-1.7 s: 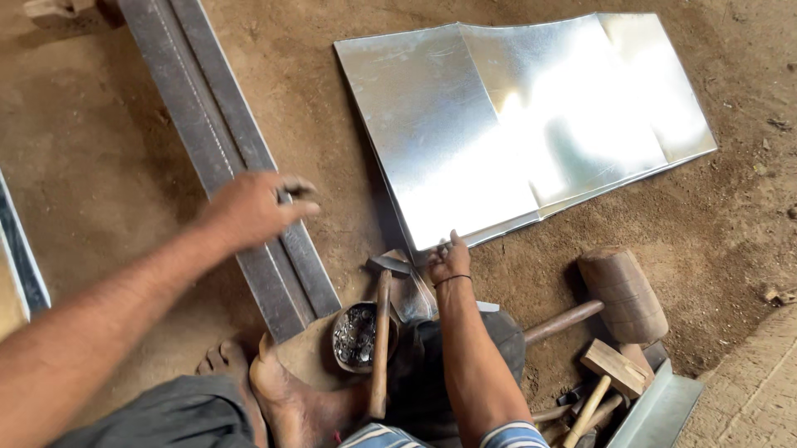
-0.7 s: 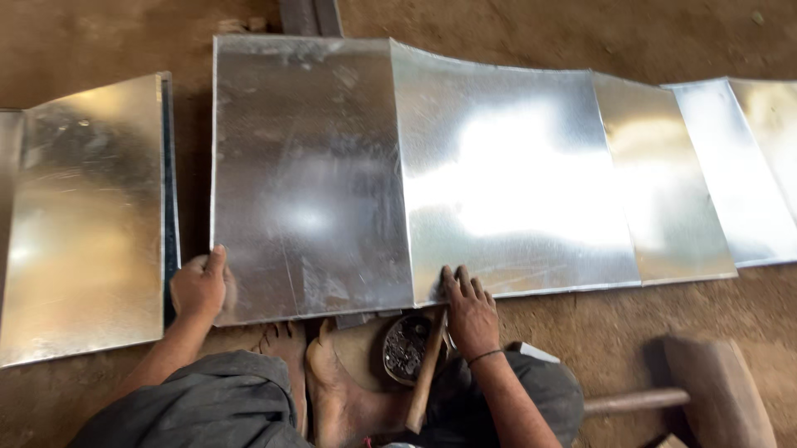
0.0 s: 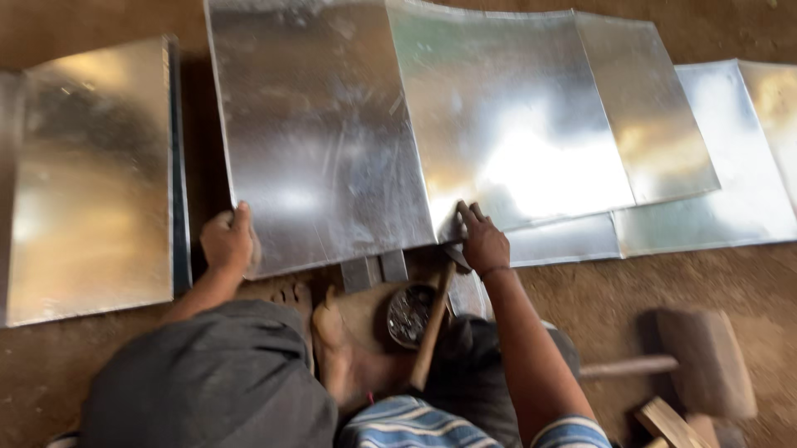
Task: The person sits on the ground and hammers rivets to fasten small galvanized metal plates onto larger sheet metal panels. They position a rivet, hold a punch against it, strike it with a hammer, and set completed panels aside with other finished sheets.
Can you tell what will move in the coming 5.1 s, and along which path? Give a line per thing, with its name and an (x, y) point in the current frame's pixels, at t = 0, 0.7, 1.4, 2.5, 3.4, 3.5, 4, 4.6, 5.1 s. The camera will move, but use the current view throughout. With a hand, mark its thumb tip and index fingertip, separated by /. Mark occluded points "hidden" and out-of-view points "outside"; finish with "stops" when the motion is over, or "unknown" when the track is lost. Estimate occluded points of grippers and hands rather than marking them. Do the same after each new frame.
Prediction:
large creased sheet metal panel: (455, 127) (452, 160) (458, 161) (442, 157) stops
steel hammer with wooden handle: (437, 311) (442, 314) (498, 328) (487, 321) stops
small galvanized metal plate: (467, 296) (467, 296) (463, 283) (446, 293) (386, 298) (371, 293) (378, 272) (369, 266) (369, 267)
left hand: (246, 196)/(250, 230) (253, 192)/(247, 223) (259, 194)/(247, 221) (428, 270)/(412, 252) (388, 279)/(379, 281) (373, 274)/(363, 273) (318, 251)/(344, 227) (329, 266)/(356, 247) (332, 271)/(356, 249)
right hand: (473, 237)/(461, 195) (427, 288)/(451, 265) (485, 293)/(490, 285) (486, 292)/(485, 293) (412, 284)/(418, 294) (402, 291)/(403, 300) (396, 296)/(405, 271) (386, 291)/(393, 264) (387, 293)/(393, 266)

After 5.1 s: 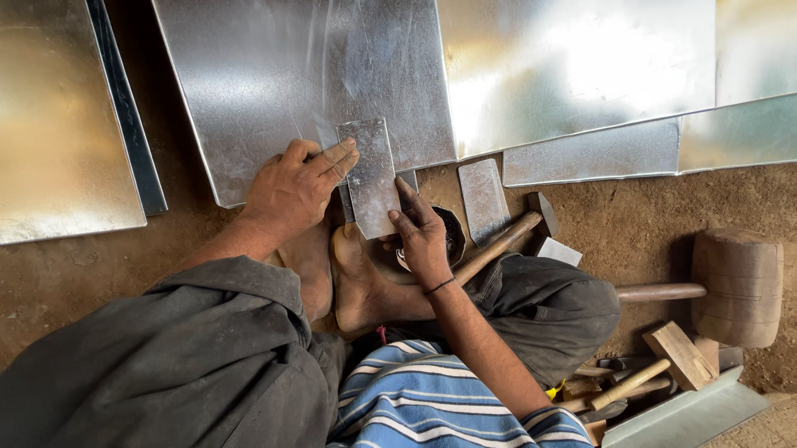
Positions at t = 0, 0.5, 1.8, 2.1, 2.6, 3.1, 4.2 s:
large creased sheet metal panel: (476, 60) (476, 60) (476, 60) (476, 60) (476, 60) (476, 60) outside
small galvanized metal plate: (370, 178) (372, 179) (371, 179) (375, 177) (363, 170) (366, 171) (386, 153)
left hand: (325, 187)/(352, 159) (326, 189)/(354, 159) (321, 182)/(351, 159) (322, 187)/(354, 152) (335, 154)/(353, 141) (364, 150)/(370, 139) (357, 133)/(376, 109)
right hand: (392, 213)/(399, 179) (394, 214)/(399, 180) (419, 225)/(421, 223) (422, 227)/(427, 219) (439, 220)/(443, 217) (435, 219)/(440, 217) (397, 155)/(404, 137)

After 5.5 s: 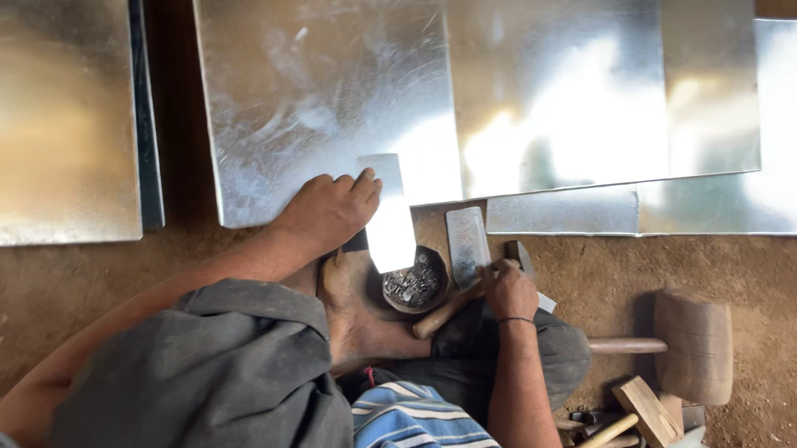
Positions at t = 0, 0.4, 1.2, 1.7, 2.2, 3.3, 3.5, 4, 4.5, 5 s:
steel hammer with wooden handle: (473, 291) (481, 288) (432, 208) (426, 202) (426, 209) (428, 231) (433, 230) (453, 275) (450, 270) (455, 274)
left hand: (352, 207)/(369, 183) (349, 208)/(369, 187) (345, 218)/(378, 191) (342, 219)/(379, 190) (344, 224)/(380, 192) (391, 155)/(387, 154) (393, 158)/(388, 154) (389, 159)/(381, 158) (381, 159)/(375, 159) (389, 154)/(383, 155)
right hand: (471, 260)/(488, 261) (484, 254)/(495, 261) (425, 232)/(440, 189) (422, 221)/(430, 179) (424, 228)/(433, 187) (414, 240)/(428, 221) (417, 235)/(423, 233) (437, 284)/(448, 278) (433, 271)/(445, 254) (393, 241)/(398, 225)

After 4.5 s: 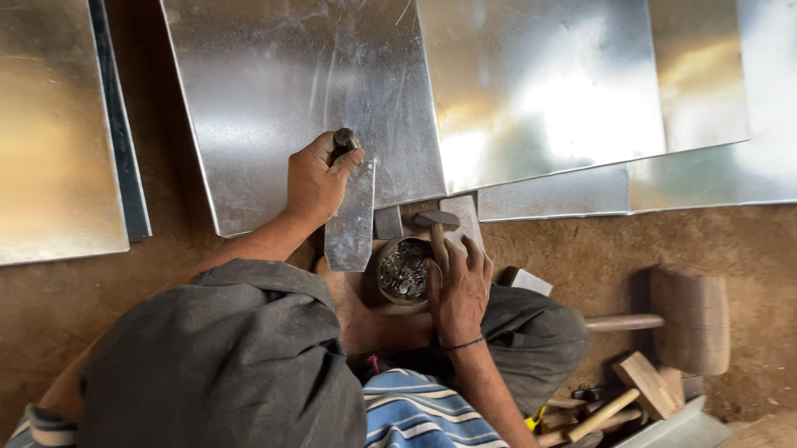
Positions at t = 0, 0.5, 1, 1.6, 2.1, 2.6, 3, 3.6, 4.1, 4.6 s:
steel hammer with wooden handle: (442, 261) (448, 265) (448, 265) (448, 265) (448, 265) (443, 261) (477, 283) (444, 219) (424, 225) (426, 239)
small galvanized metal plate: (351, 217) (371, 210) (363, 215) (367, 217) (367, 219) (368, 215) (368, 215) (368, 215) (368, 215) (378, 206)
short steel punch: (345, 141) (355, 139) (338, 135) (359, 141) (362, 145) (365, 149) (368, 150) (374, 156) (352, 142) hidden
left hand: (364, 154)/(357, 155) (372, 149)/(366, 150) (357, 144)/(356, 141) (376, 154)/(372, 148) (376, 159)/(371, 148) (378, 161)/(373, 148) (380, 163)/(378, 150) (381, 164)/(376, 150) (364, 160)/(360, 142) (343, 246)/(361, 193)
right hand: (424, 264)/(436, 246) (382, 236)/(387, 220) (379, 241)/(386, 224) (384, 240)/(390, 223) (383, 239)/(389, 222) (437, 285)/(454, 251) (472, 319)/(466, 302) (443, 249)/(444, 268) (416, 259)/(414, 270) (420, 269)/(421, 285)

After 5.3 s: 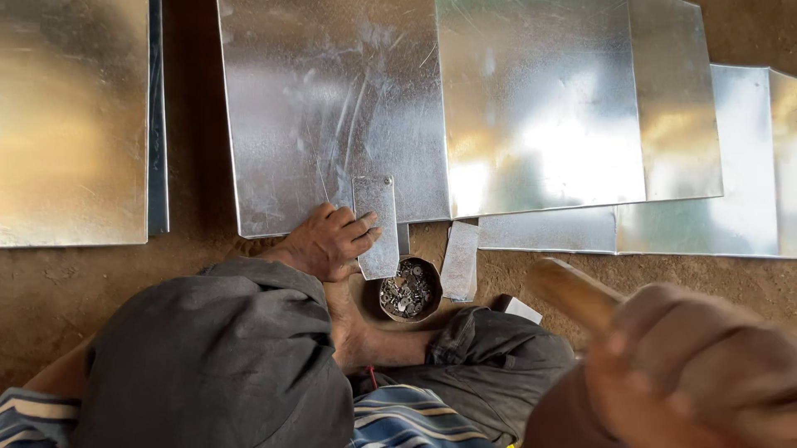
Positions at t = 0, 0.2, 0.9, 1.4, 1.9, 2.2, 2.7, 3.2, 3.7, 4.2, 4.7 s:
steel hammer with wooden handle: (610, 317) (431, 238) (429, 233) (425, 245) (421, 242) (491, 244) (418, 223) (433, 236) (451, 242) (484, 255) (459, 236)
left hand: (354, 274)/(375, 232) (352, 268)/(374, 231) (352, 264)/(376, 231) (354, 265)/(377, 229) (354, 270)/(377, 233) (355, 275)/(377, 234) (355, 272)/(376, 235) (357, 270)/(378, 232) (349, 261)/(366, 219) (392, 178)/(388, 171) (395, 173)/(396, 165)
right hand: (675, 354)/(603, 336) (425, 261)/(425, 266) (429, 259)/(428, 270) (422, 252)/(423, 273) (434, 252)/(434, 271) (462, 260)/(447, 276) (420, 256)/(427, 264) (437, 251)/(431, 271) (441, 269)/(441, 286) (476, 298)/(472, 311) (458, 275)/(452, 292)

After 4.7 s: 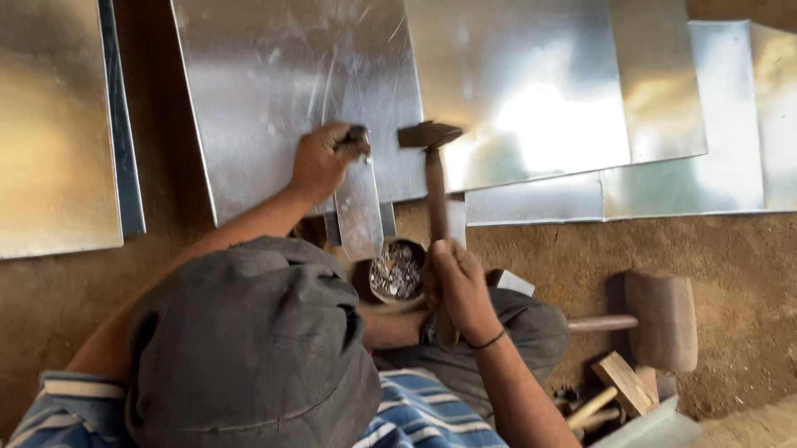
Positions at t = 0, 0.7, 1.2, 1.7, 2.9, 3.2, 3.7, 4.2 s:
steel hammer with wooden handle: (437, 209) (413, 221) (443, 270) (445, 272) (451, 274) (442, 270) (449, 288) (449, 288)
short steel punch: (356, 137) (329, 121) (364, 142) (358, 138) (361, 145) (360, 142) (304, 153) (305, 154)
left hand: (369, 151)/(370, 143) (356, 124)/(344, 129) (376, 160)/(353, 154) (362, 149)/(345, 143) (375, 163)/(347, 151) (374, 156)/(348, 146) (334, 160)/(318, 163) (330, 170)/(319, 163)
right hand: (437, 248)/(433, 265) (407, 248)/(411, 263) (451, 294)/(461, 285) (449, 295)/(449, 289) (457, 296)/(459, 301) (422, 293)/(436, 272) (387, 261)/(387, 260) (387, 264)/(389, 261)

